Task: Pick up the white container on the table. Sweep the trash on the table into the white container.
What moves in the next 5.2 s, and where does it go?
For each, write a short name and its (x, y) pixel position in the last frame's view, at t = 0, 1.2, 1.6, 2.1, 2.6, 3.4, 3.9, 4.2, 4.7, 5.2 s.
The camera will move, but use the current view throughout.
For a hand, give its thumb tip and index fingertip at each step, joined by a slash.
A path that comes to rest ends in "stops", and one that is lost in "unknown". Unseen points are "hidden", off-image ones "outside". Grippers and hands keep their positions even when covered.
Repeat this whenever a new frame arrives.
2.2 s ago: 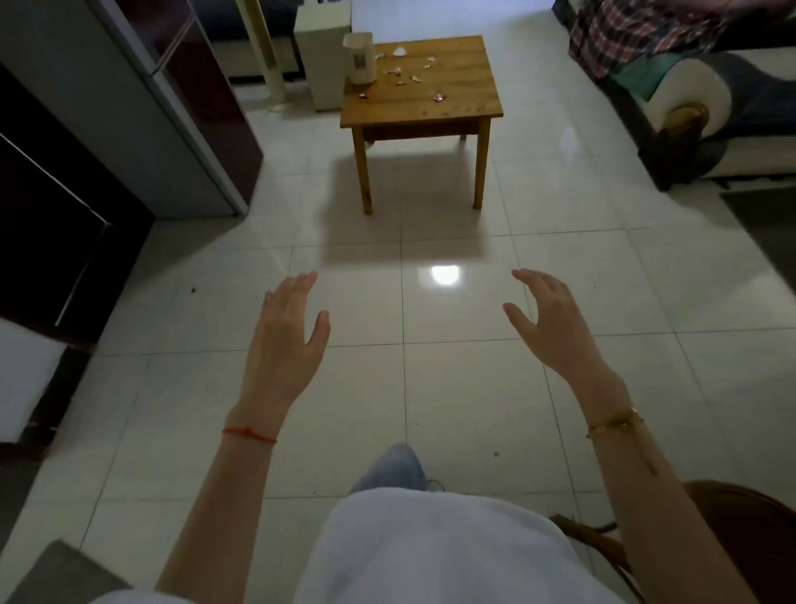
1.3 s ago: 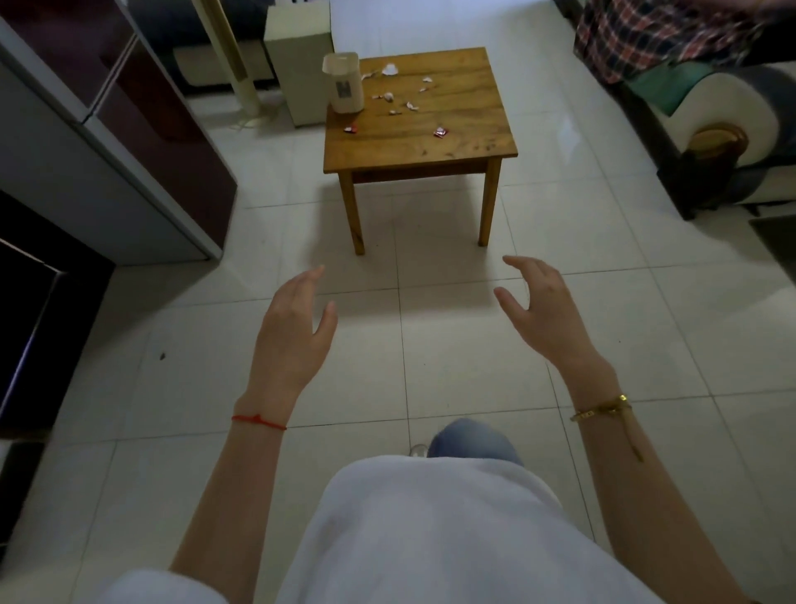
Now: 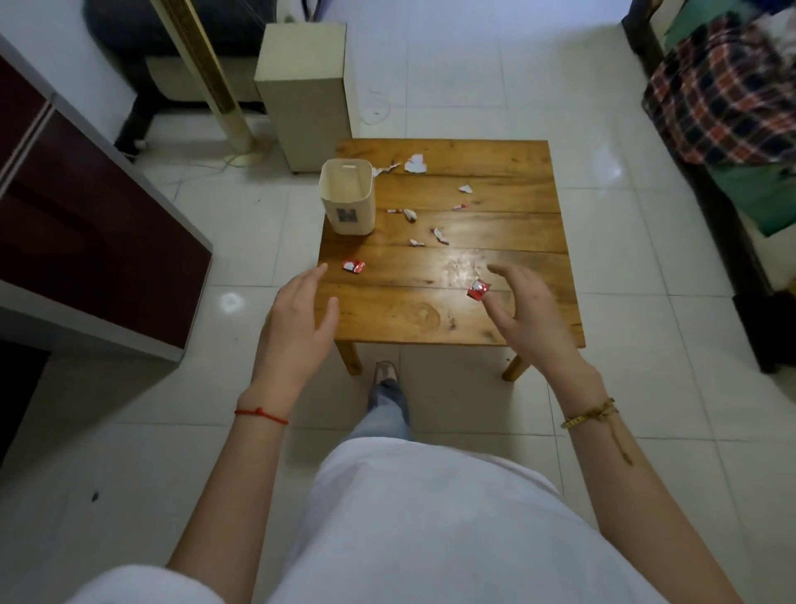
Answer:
white plastic container: (348, 197) (347, 192) (348, 194) (372, 227) (449, 337) (464, 388) (447, 378) (433, 374) (399, 368) (394, 366)
red candy wrapper: (478, 290) (478, 290) (478, 290) (478, 290) (478, 290) (472, 292) (448, 331) (420, 375) (388, 367) (380, 362)
red candy wrapper: (353, 266) (353, 266) (353, 266) (353, 266) (353, 266) (353, 266) (353, 266) (353, 266) (353, 266) (354, 288)
left hand: (334, 295)/(324, 261) (329, 193)/(318, 188) (323, 196)/(327, 193) (345, 225)/(348, 218) (420, 345)/(426, 334) (444, 396)/(445, 390) (430, 385)/(430, 378) (415, 383)/(416, 376) (377, 376)/(378, 366) (370, 372)/(371, 360)
right hand: (483, 294)/(489, 266) (425, 174)/(430, 165) (417, 188)/(422, 178) (444, 211)/(447, 200) (495, 279)/(495, 262) (478, 296)/(477, 280) (458, 348)/(448, 332) (439, 339)/(431, 328) (367, 281)/(361, 262) (368, 304)/(361, 289)

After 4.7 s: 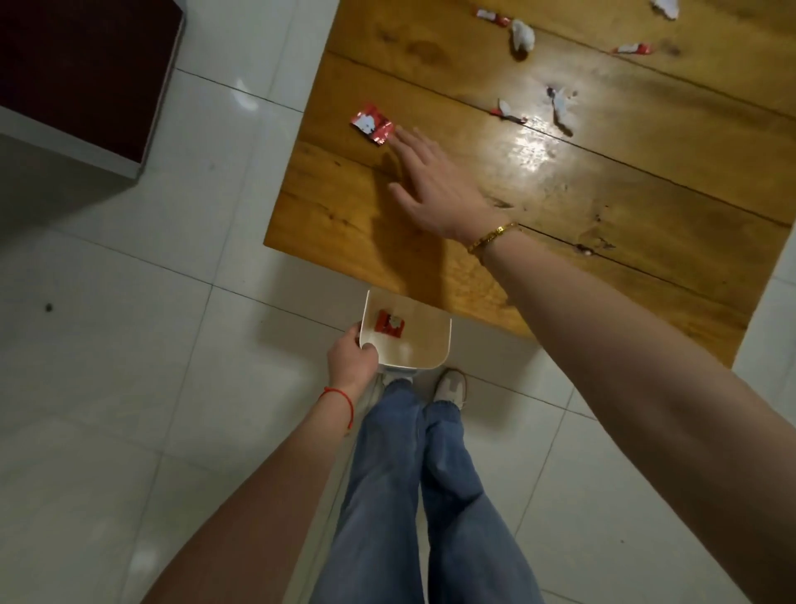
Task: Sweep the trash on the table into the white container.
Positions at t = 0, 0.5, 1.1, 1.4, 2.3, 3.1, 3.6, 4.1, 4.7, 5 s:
white plastic container: (405, 333) (397, 325) (399, 353) (426, 391) (657, 482) outside outside outside outside outside
red candy wrapper: (391, 324) (380, 312) (408, 360) (429, 390) (623, 466) outside outside outside outside outside
red candy wrapper: (372, 123) (369, 179) (383, 356) (401, 389) (600, 449) outside outside outside outside outside
left hand: (365, 349)/(373, 326) (356, 338)/(365, 314) (364, 375)/(375, 362) (376, 419)/(392, 404) (597, 480)/(585, 437) outside outside outside outside outside
right hand: (391, 184)/(393, 135) (382, 229)/(379, 189) (432, 349)/(428, 314) (481, 390)/(482, 348) outside outside outside outside outside outside

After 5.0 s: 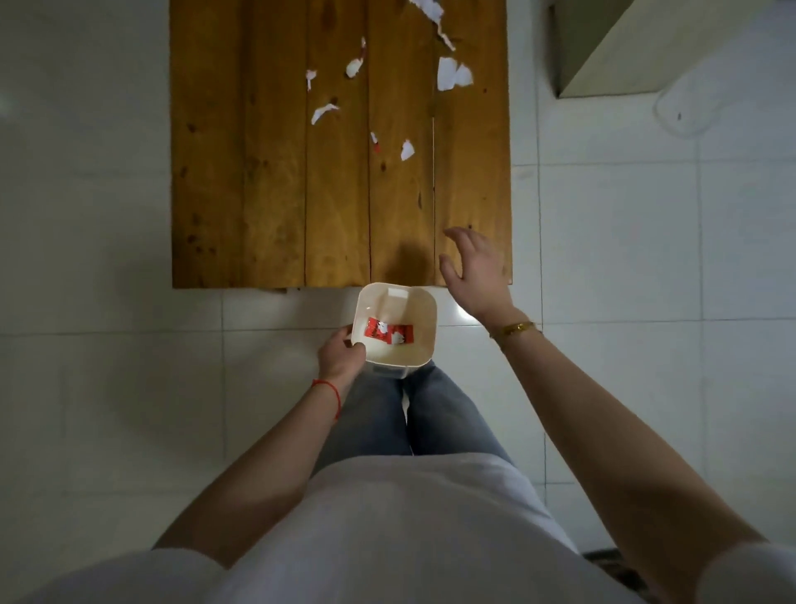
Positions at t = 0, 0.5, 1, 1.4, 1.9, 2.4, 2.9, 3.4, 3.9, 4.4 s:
white plastic container: (394, 328) (391, 324) (385, 313) (376, 313) (381, 312) (376, 315) (367, 321) (375, 296) (471, 264) (637, 217)
red candy wrapper: (402, 334) (393, 326) (386, 306) (384, 305) (382, 304) (378, 311) (374, 324) (385, 305) (479, 278) (654, 230)
red candy wrapper: (378, 329) (374, 324) (368, 305) (362, 305) (364, 302) (360, 309) (353, 323) (359, 295) (453, 262) (626, 221)
red and white wrapper strip: (374, 142) (374, 142) (374, 142) (374, 142) (372, 135) (359, 264) hidden hidden hidden hidden
left hand: (357, 345)/(360, 329) (363, 342)/(366, 328) (356, 326)/(363, 311) (352, 324)/(363, 314) (353, 323)/(356, 307) (348, 328)/(357, 316) (337, 341)/(342, 323) (334, 307)/(343, 295) (431, 263)/(439, 250) (598, 228)/(594, 213)
right hand: (444, 254)/(448, 232) (402, 218)/(404, 192) (386, 187)/(391, 155) (382, 318)/(367, 293) (367, 169)/(372, 136) (369, 284)/(359, 262) (389, 307)/(387, 282) (437, 289)/(445, 262) (541, 276)/(554, 252) (777, 215)/(777, 186)

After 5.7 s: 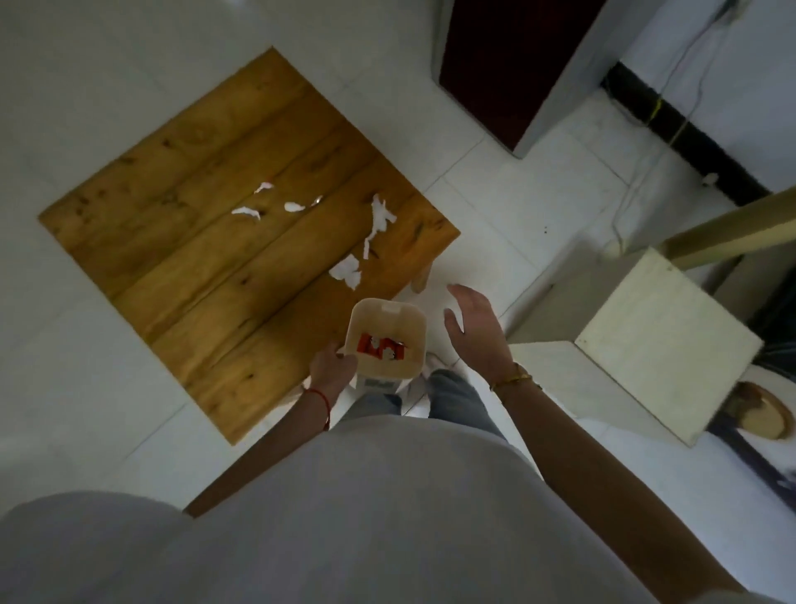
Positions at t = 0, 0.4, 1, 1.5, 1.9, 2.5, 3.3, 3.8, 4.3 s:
white plastic container: (386, 342) (398, 339) (403, 343) (398, 332) (406, 323) (411, 320) (407, 323) (424, 310) (478, 223)
red candy wrapper: (392, 350) (405, 341) (405, 344) (401, 330) (408, 320) (411, 314) (414, 319) (439, 312) (494, 228)
red candy wrapper: (369, 345) (383, 344) (390, 353) (387, 339) (391, 331) (394, 324) (390, 330) (406, 320) (461, 229)
wide white paper piece: (346, 270) (346, 270) (345, 270) (356, 292) hidden hidden hidden hidden hidden
long torn white paper: (378, 219) (378, 219) (378, 219) (378, 219) (378, 219) (369, 282) hidden hidden hidden
left hand: (352, 360)/(358, 349) (373, 365)/(365, 348) (388, 370)/(379, 359) (386, 357)/(375, 349) (393, 346)/(383, 339) (397, 339)/(386, 332) (393, 351)/(380, 341) (400, 335)/(389, 325) (448, 249)/(459, 241)
right hand: (448, 309)/(452, 286) (420, 279)/(413, 255) (367, 272)/(353, 256) (374, 301)/(358, 295) (393, 268)/(380, 252) (392, 297)/(375, 286) (431, 301)/(419, 282) (466, 285)/(459, 265) (525, 211)/(520, 191)

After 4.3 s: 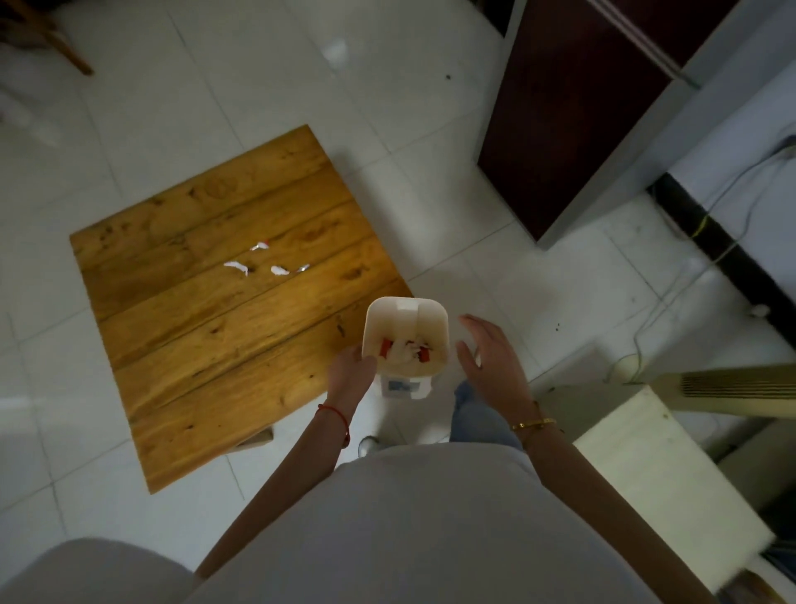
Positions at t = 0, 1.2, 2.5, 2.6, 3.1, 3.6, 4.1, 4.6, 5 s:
white plastic container: (405, 345) (419, 140) (382, 162) (381, 166) (375, 189) (375, 188) (376, 190) (374, 188) (375, 195)
red candy wrapper: (422, 354) (436, 134) (380, 153) (380, 157) (370, 185) (368, 185) (371, 187) stops
red candy wrapper: (387, 347) (410, 149) (389, 174) (388, 179) (379, 204) (379, 202) (379, 206) stops
small white scrap with red tip: (260, 247) (260, 247) (260, 247) (260, 247) (260, 247) (305, 235) hidden hidden hidden
twisted white paper strip: (236, 266) (236, 266) (236, 266) (236, 266) (236, 266) (236, 266) (236, 266) (241, 270) (306, 260)
crumpled white paper wad: (279, 270) (279, 270) (279, 270) (279, 270) (279, 270) (279, 270) (279, 270) (279, 270) (314, 268)
left hand: (370, 365)/(379, 361) (410, 162)/(407, 164) (400, 167)/(395, 180) (400, 172)/(394, 185) (389, 194)/(386, 206) (392, 191)/(386, 203) (394, 196)/(388, 211) (388, 196)/(382, 206) (392, 201)/(387, 214)
right hand: (459, 342)/(464, 318) (454, 93)/(442, 84) (328, 149)/(312, 161) (322, 159)/(306, 171) (285, 215)/(263, 225) (320, 211)/(307, 229) (313, 212)/(295, 226) (267, 259)/(245, 272) (328, 238)/(315, 259)

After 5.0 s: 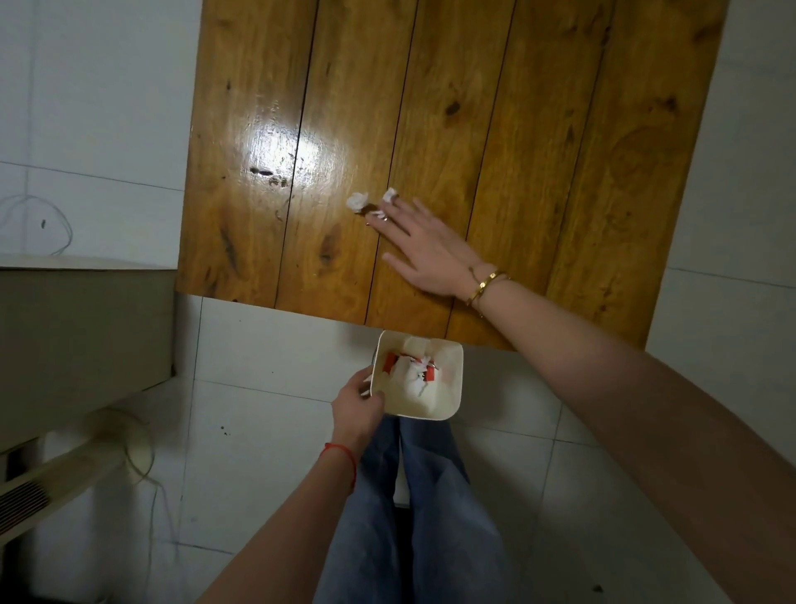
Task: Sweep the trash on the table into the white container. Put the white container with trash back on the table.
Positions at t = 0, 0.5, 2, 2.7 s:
white plastic container: (417, 376) (394, 376) (377, 396) (452, 156)
red candy wrapper: (391, 362) (372, 364) (347, 397) (416, 164)
twisted white paper strip: (387, 202) (385, 331) hidden hidden
crumpled white paper wad: (358, 202) (350, 228) hidden hidden
left hand: (382, 389)/(379, 368) (366, 390)/(363, 370) (331, 425)/(330, 400) (385, 189)/(385, 169)
right hand: (383, 255)/(373, 215) (396, 382)/(380, 346) (448, 411)/(452, 361) (565, 233)/(576, 185)

